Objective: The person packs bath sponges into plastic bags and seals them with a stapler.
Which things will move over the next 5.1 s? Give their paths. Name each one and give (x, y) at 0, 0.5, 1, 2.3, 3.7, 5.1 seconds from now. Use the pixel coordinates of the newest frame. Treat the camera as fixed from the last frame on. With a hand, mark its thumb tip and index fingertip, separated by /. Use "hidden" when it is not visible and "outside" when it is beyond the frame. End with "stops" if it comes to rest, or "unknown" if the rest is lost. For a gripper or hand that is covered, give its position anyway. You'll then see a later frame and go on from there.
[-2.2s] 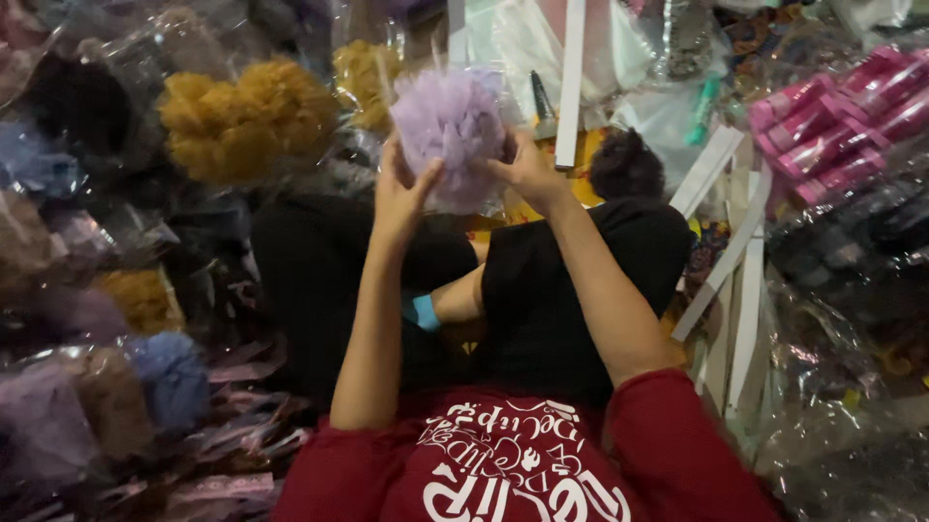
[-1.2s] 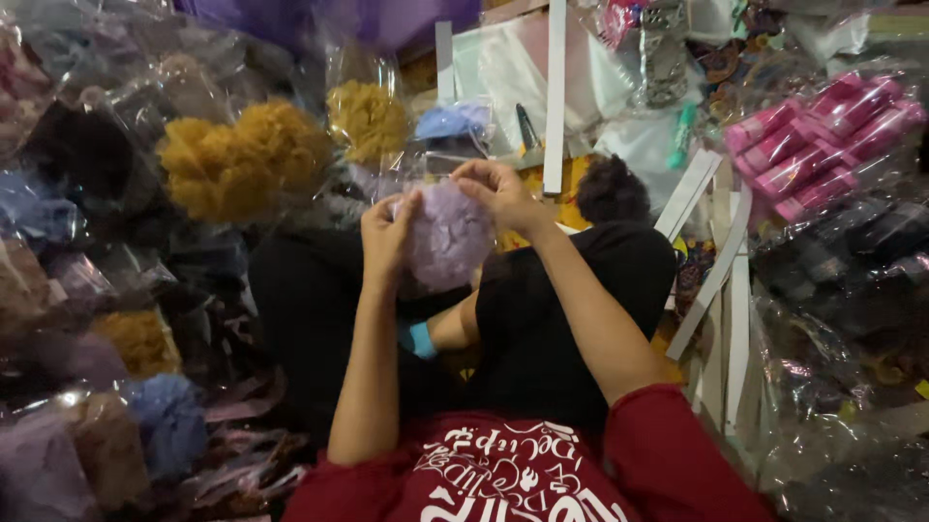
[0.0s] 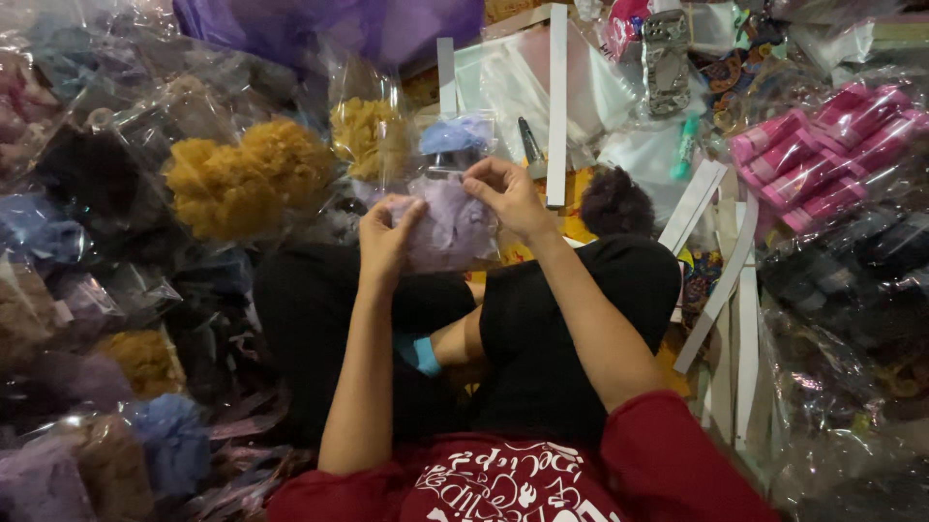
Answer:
lavender bath sponge: (450, 222) (452, 214) (451, 242) (436, 266) (438, 261) (475, 225)
small clear plastic bag: (450, 219) (455, 212) (452, 237) (437, 260) (438, 256) (476, 221)
left hand: (429, 211)/(422, 210) (452, 240)/(441, 236) (422, 212)/(419, 207) (377, 239)/(396, 219) (410, 240)/(401, 220) (431, 188)/(442, 180)
right hand: (461, 190)/(463, 183) (473, 172)/(476, 170) (462, 190)/(454, 183) (471, 206)/(447, 205) (458, 233)/(444, 215) (513, 181)/(493, 182)

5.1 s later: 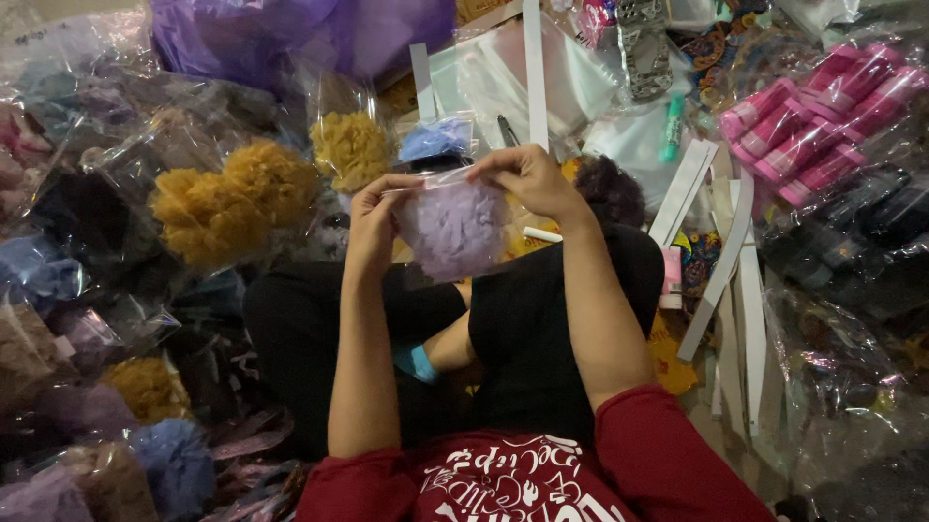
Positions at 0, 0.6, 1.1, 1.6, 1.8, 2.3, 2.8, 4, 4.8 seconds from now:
lavender bath sponge: (454, 229) (455, 226) (490, 154) (522, 115) (523, 116) (523, 114) (494, 168) (413, 140) (419, 145)
small clear plastic bag: (454, 225) (455, 222) (489, 151) (521, 111) (523, 112) (523, 111) (494, 160) (413, 135) (418, 141)
cardboard strip of bagged sponges: (437, 152) (437, 152) (437, 152) (437, 152) (437, 152) (448, 172) (456, 164) (438, 202) (439, 202)
metal stapler: (508, 132) (508, 132) hidden hidden hidden hidden hidden (500, 140) (512, 89)
left hand: (408, 196)/(419, 187) (438, 199)/(419, 159) (404, 129)/(399, 111) (435, 93)/(428, 79) (445, 99)/(428, 91) (442, 119)/(443, 113) (431, 87)/(475, 107) (379, 98)/(365, 89) (389, 104)/(380, 94)
right hand: (487, 182)/(466, 185) (465, 194)/(457, 162) (509, 118)/(512, 113) (551, 71)/(557, 70) (551, 68)/(557, 69) (553, 62)/(555, 61) (503, 112)/(507, 107) (495, 172)/(506, 138) (509, 73)/(521, 54)

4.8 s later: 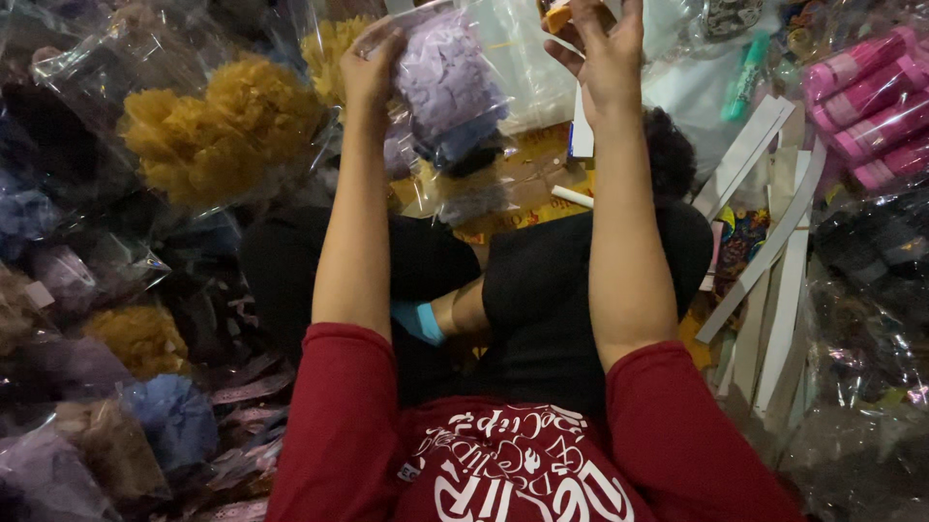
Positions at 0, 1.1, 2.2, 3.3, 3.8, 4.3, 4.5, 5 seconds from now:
lavender bath sponge: (443, 73) (505, 151) (478, 122) (441, 40) stops
small clear plastic bag: (443, 68) (502, 143) (475, 115) (442, 38) stops
cardboard strip of bagged sponges: (467, 157) (498, 207) (481, 197) (456, 133) stops
metal stapler: (575, 15) (523, 60) (571, 12) (527, 66) (528, 77) stops
bag of mustard yellow sponges: (221, 128) (221, 128) (221, 128) (221, 128) (221, 128) (221, 128) (221, 128) (243, 136)
left hand: (413, 20)/(402, 4) (508, 121)/(488, 109) (461, 90)/(419, 40) (308, 112)/(323, 125) (304, 127)/(310, 140) (187, 178)/(193, 185) (212, 180)/(192, 168) (243, 182)/(231, 162)
right hand: outside (497, 99)/(517, 76) (547, 11)/outside (527, 89)/(515, 85) (509, 118)/(508, 113) (506, 130)/(512, 127) stops

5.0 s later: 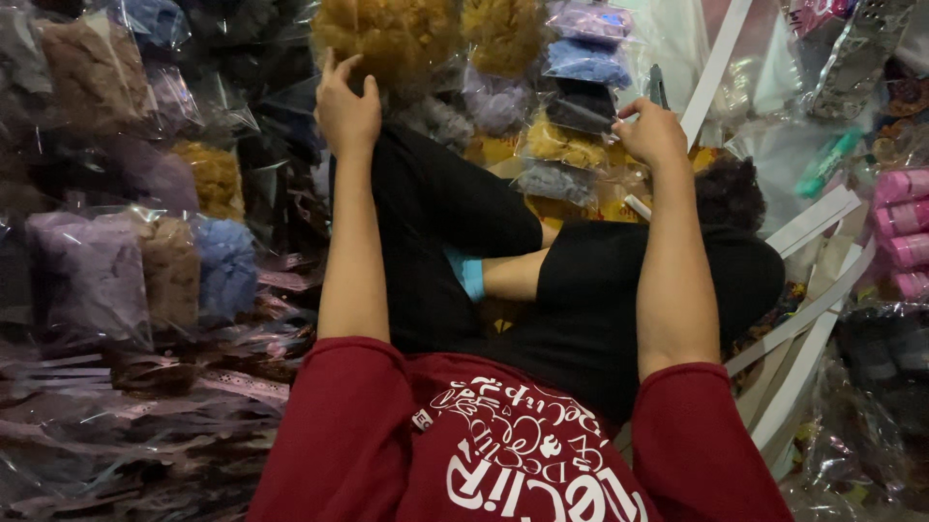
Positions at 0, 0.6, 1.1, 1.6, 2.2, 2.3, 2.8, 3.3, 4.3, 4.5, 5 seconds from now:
bag of mustard yellow sponges: (383, 35) (386, 39) (386, 39) (400, 40) (423, 30) (423, 28) (448, 8) stops
small clear plastic bag: hidden hidden hidden hidden hidden hidden hidden hidden outside outside (549, 84)
left hand: (373, 74)/(367, 52) (361, 75)/(346, 42) (365, 86)/(355, 52) (392, 100)/(383, 45) (413, 91)/(411, 15) (403, 86)/(409, 12) unknown
right hand: (612, 129)/(618, 125) (612, 129)/(620, 125) (611, 131)/(620, 126) (610, 132)/(617, 125) (611, 131)/(626, 123) (616, 122)/(642, 101) (595, 121)/(601, 89) (590, 125)/(600, 95) (593, 121)/(606, 89) (609, 84)/(629, 47) (622, 101)/(626, 63)

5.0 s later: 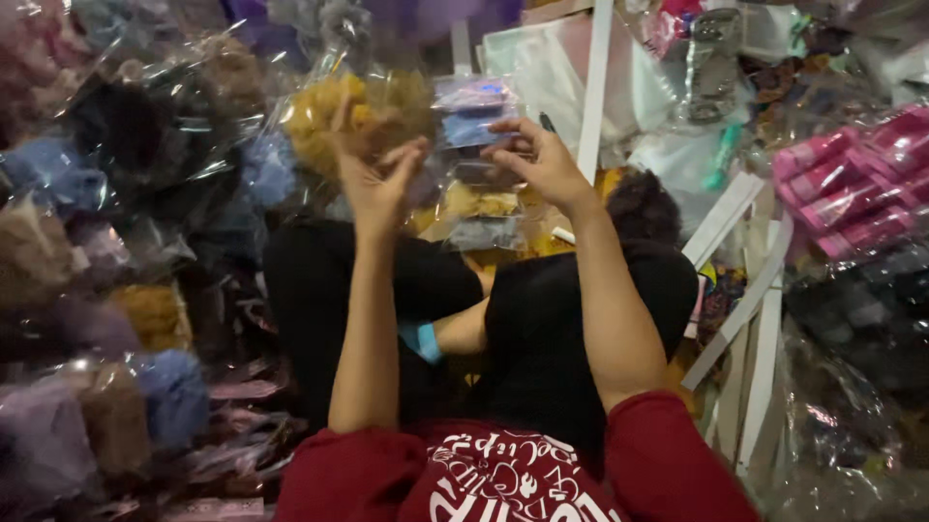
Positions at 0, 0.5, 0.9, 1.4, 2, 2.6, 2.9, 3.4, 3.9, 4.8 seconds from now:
grey bath sponge: (322, 17) (322, 17) (328, 12) outside (508, 145) (489, 194) (486, 210) (486, 199) (510, 182) (513, 143)
small clear plastic bag: (428, 167) (471, 190) (530, 177) (524, 169) (519, 214) (457, 225) (450, 241) (437, 267) (455, 246) (462, 214)
left hand: (419, 159)/(347, 110) (417, 41)/(397, 10) (383, 38)/(368, 1) outside (503, 214)/(510, 170) (430, 187)/(393, 140) (400, 180)/(395, 149) (418, 187)/(413, 192) (431, 202)/(423, 196) (452, 205)/(437, 205)
right hand: (495, 164)/(491, 133) (530, 139)/(523, 141) (534, 142)/(513, 135) (508, 134)/(513, 120) (497, 168)/(504, 156) (493, 227)/(486, 181) (501, 243)/(485, 196) (499, 232)/(488, 187) (506, 196)/(502, 157) (534, 162)/(533, 138)

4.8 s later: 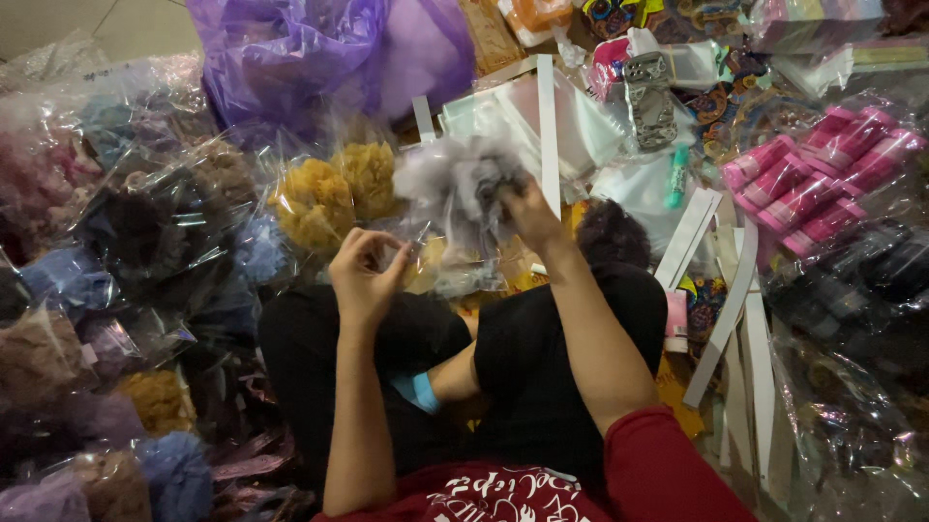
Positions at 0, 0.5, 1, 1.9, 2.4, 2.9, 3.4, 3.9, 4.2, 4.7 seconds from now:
grey bath sponge: (462, 191) (428, 240) (459, 271) (444, 237) (472, 184) (448, 240) (449, 218) (439, 221) (436, 222) (444, 218)
small clear plastic bag: (428, 261) (432, 312) (485, 203) (476, 274) (472, 262) (447, 265) (446, 230) (438, 226) (438, 227) (440, 210)
left hand: (417, 254)/(403, 256) (442, 256)/(433, 247) (463, 293)/(446, 297) (440, 253)/(434, 234) (465, 276)/(454, 266) (441, 274)/(436, 260) (429, 197)/(360, 149) (430, 237)/(404, 204) (437, 249)/(416, 219) (441, 236)/(420, 221)
right hand: (485, 205)/(483, 185) (436, 252)/(438, 223) (481, 200)/(458, 187) (466, 251)/(463, 216) (463, 241)/(460, 232) (481, 271)/(469, 253) (470, 234)/(457, 217) (464, 251)/(443, 221) (456, 259)/(445, 226) (468, 264)/(470, 211)

